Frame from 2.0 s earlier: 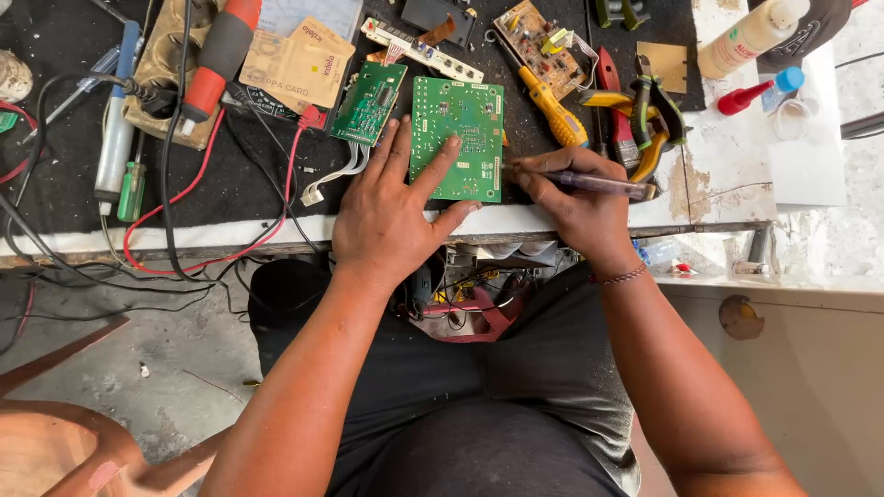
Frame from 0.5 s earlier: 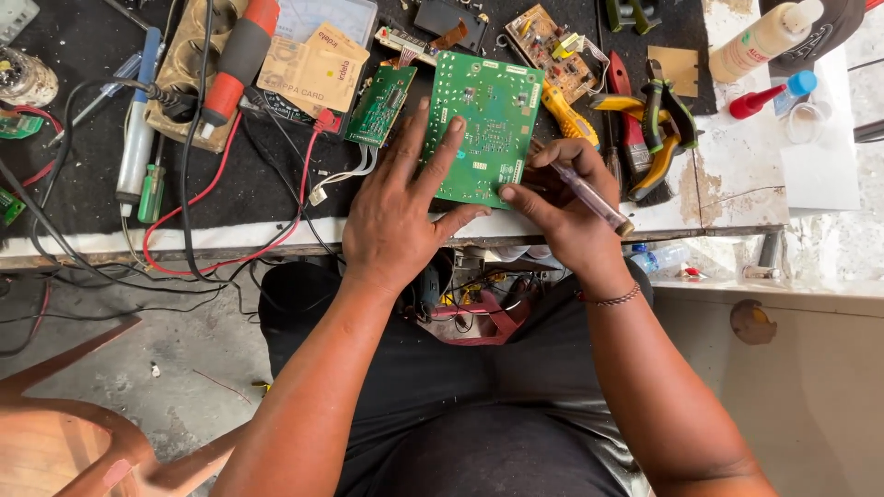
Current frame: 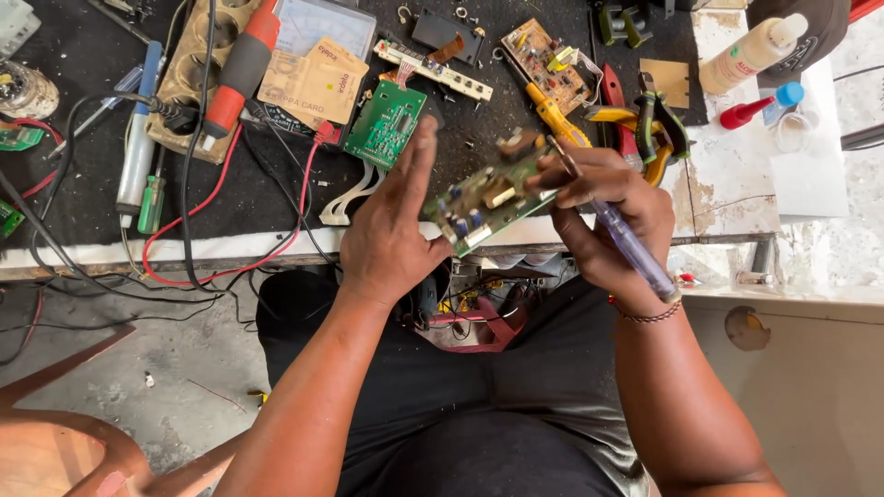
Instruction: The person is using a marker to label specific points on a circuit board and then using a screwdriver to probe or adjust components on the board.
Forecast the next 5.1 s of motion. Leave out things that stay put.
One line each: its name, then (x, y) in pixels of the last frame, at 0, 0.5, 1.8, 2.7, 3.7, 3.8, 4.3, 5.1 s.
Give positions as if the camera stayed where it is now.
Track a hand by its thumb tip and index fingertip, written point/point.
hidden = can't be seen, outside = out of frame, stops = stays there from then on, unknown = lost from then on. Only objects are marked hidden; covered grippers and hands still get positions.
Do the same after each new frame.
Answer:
purple-handled pen-like tool: (617, 225) (592, 152) (523, 193) (584, 186) (546, 192) (548, 191) (539, 191) (539, 203)
left hand: (464, 228)/(423, 140) (493, 290)/(433, 152) (475, 256)/(441, 172) (493, 263)/(472, 180) stops
right hand: (551, 198)/(566, 209) (533, 173)/(547, 145) (477, 273)/(498, 157) (537, 148)/(519, 134) (508, 175)/(510, 170) (508, 175)/(509, 167) (501, 175)/(503, 166) (497, 190)/(497, 184)

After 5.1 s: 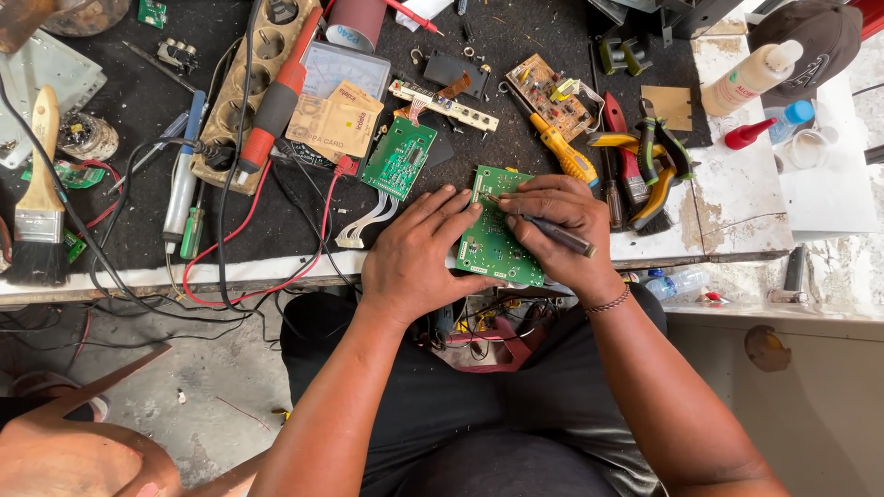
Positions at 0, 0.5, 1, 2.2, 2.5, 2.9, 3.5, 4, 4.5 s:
purple-handled pen-like tool: (544, 226) (543, 225) (546, 223) (558, 215) (551, 216) (546, 215) (544, 216) (547, 223) (551, 222)
left hand: (502, 283)/(480, 206) (501, 283)/(481, 207) (501, 283)/(481, 207) (499, 283)/(481, 207) (499, 283)/(481, 206) (499, 284)/(482, 207) (499, 280)/(480, 207) (497, 283)/(477, 215) (494, 281)/(474, 224)
right hand: (504, 215)/(504, 210) (504, 211)/(501, 208) (504, 211)/(503, 210) (514, 203)/(512, 197) (515, 202)/(515, 191) (509, 201)/(507, 190) (508, 203)/(507, 196) (505, 213)/(502, 212) (506, 215)/(506, 212)

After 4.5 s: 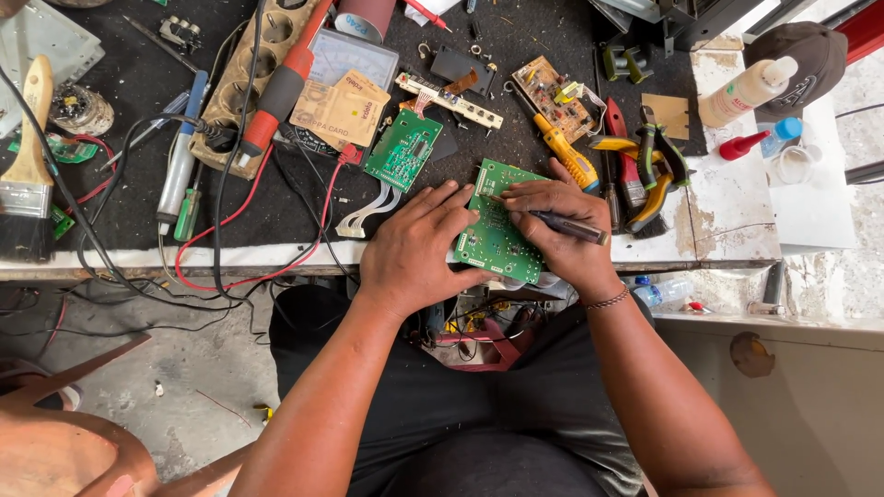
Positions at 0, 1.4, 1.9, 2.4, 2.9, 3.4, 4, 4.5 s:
right hand: (507, 212)/(507, 208) (506, 209)/(505, 208) (509, 209)/(506, 208) (507, 209)/(505, 207) (512, 195)/(517, 183) (509, 196)/(511, 187) (513, 196)/(512, 189) (507, 202)/(509, 197)

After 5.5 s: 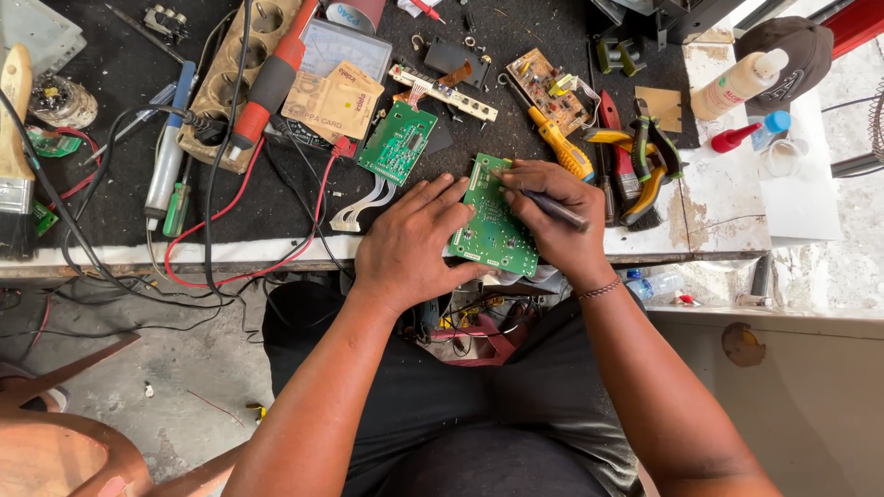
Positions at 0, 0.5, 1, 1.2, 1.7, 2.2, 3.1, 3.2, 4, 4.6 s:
right hand: (503, 191)/(505, 184) (502, 199)/(506, 196) (501, 204)/(504, 204) (506, 187)/(508, 185) (507, 188)/(506, 185) (503, 198)/(506, 196) (505, 189)/(505, 184) (503, 196)/(506, 196) (507, 184)/(505, 181) (504, 189)/(508, 188)

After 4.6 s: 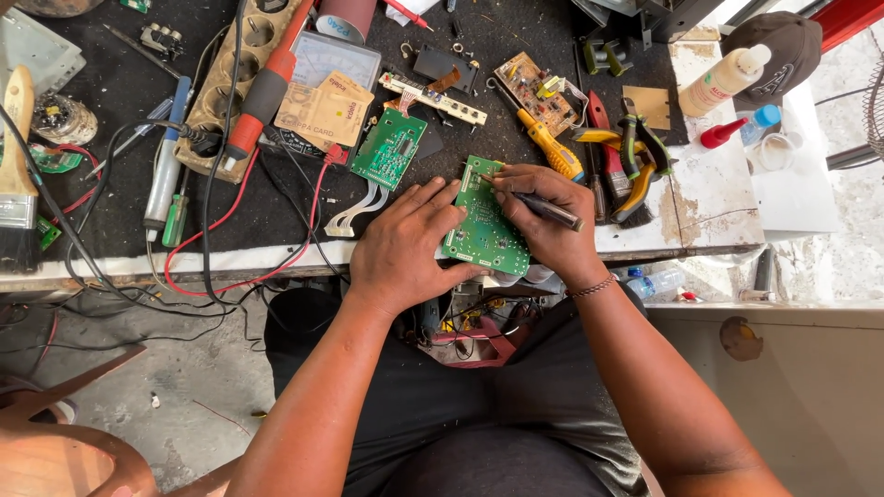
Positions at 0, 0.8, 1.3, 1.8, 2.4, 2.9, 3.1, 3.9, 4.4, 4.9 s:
large green circuit board: (492, 215) (493, 216) (493, 215) (492, 216) (493, 215) (491, 216) (491, 215) (496, 212) (495, 204) (539, 142)
purple-handled pen-like tool: (532, 203) (532, 200) (532, 199) (535, 211) (533, 200) (537, 213) (554, 196) (568, 182) (567, 167) (636, 170)
left hand: (485, 270)/(462, 215) (486, 271)/(463, 215) (485, 273)/(463, 217) (485, 270)/(462, 216) (485, 269)/(462, 217) (486, 269)/(462, 216) (484, 270)/(462, 215) (482, 275)/(476, 192) (483, 269)/(480, 186) (491, 256)/(435, 147)
right hand: (494, 191)/(498, 189) (498, 191)/(499, 184) (500, 189)/(498, 186) (494, 203)/(493, 200) (500, 188)/(501, 187) (493, 210)/(495, 205) (513, 182)/(513, 173) (534, 163)/(531, 143) (518, 175)/(534, 146) (563, 159)/(591, 140)

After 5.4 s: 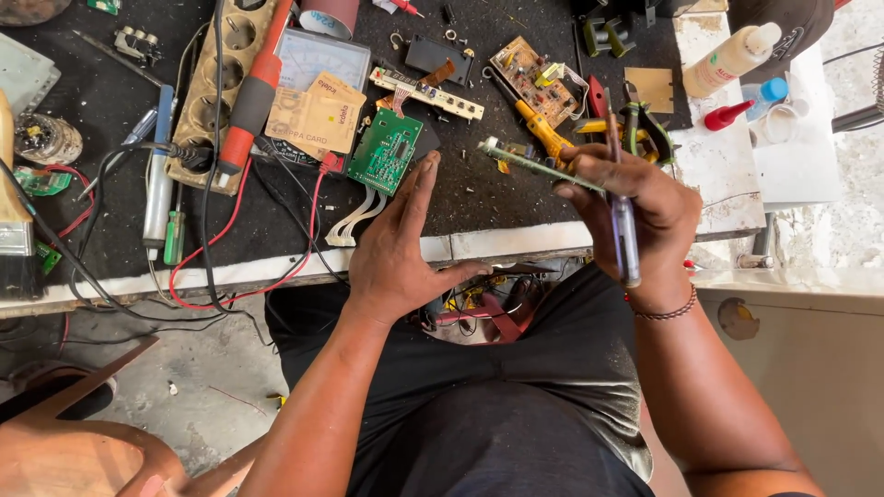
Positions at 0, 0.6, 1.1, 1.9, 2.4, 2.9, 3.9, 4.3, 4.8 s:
large green circuit board: (543, 163) (543, 165) (494, 163) (458, 212) (460, 208) stops
purple-handled pen-like tool: (619, 204) (611, 199) (595, 180) (565, 133) (507, 171) stops
yellow-handled screwdriver: (540, 127) (540, 127) (540, 127) (540, 127) (543, 129) (559, 146) (534, 209) (533, 208) (541, 170)
left hand: (491, 262)/(433, 156) (484, 268)/(458, 183) (457, 251)/(421, 194) (410, 207)/(409, 169) (428, 202)/(404, 162) stops
right hand: (565, 183)/(578, 168) (565, 181)/(579, 157) (545, 161)/(562, 140) (537, 161)/(550, 178) (552, 161)/(562, 130) (580, 166)/(582, 160) (551, 233)/(552, 218) (543, 231)/(544, 213) (548, 197)/(552, 176)

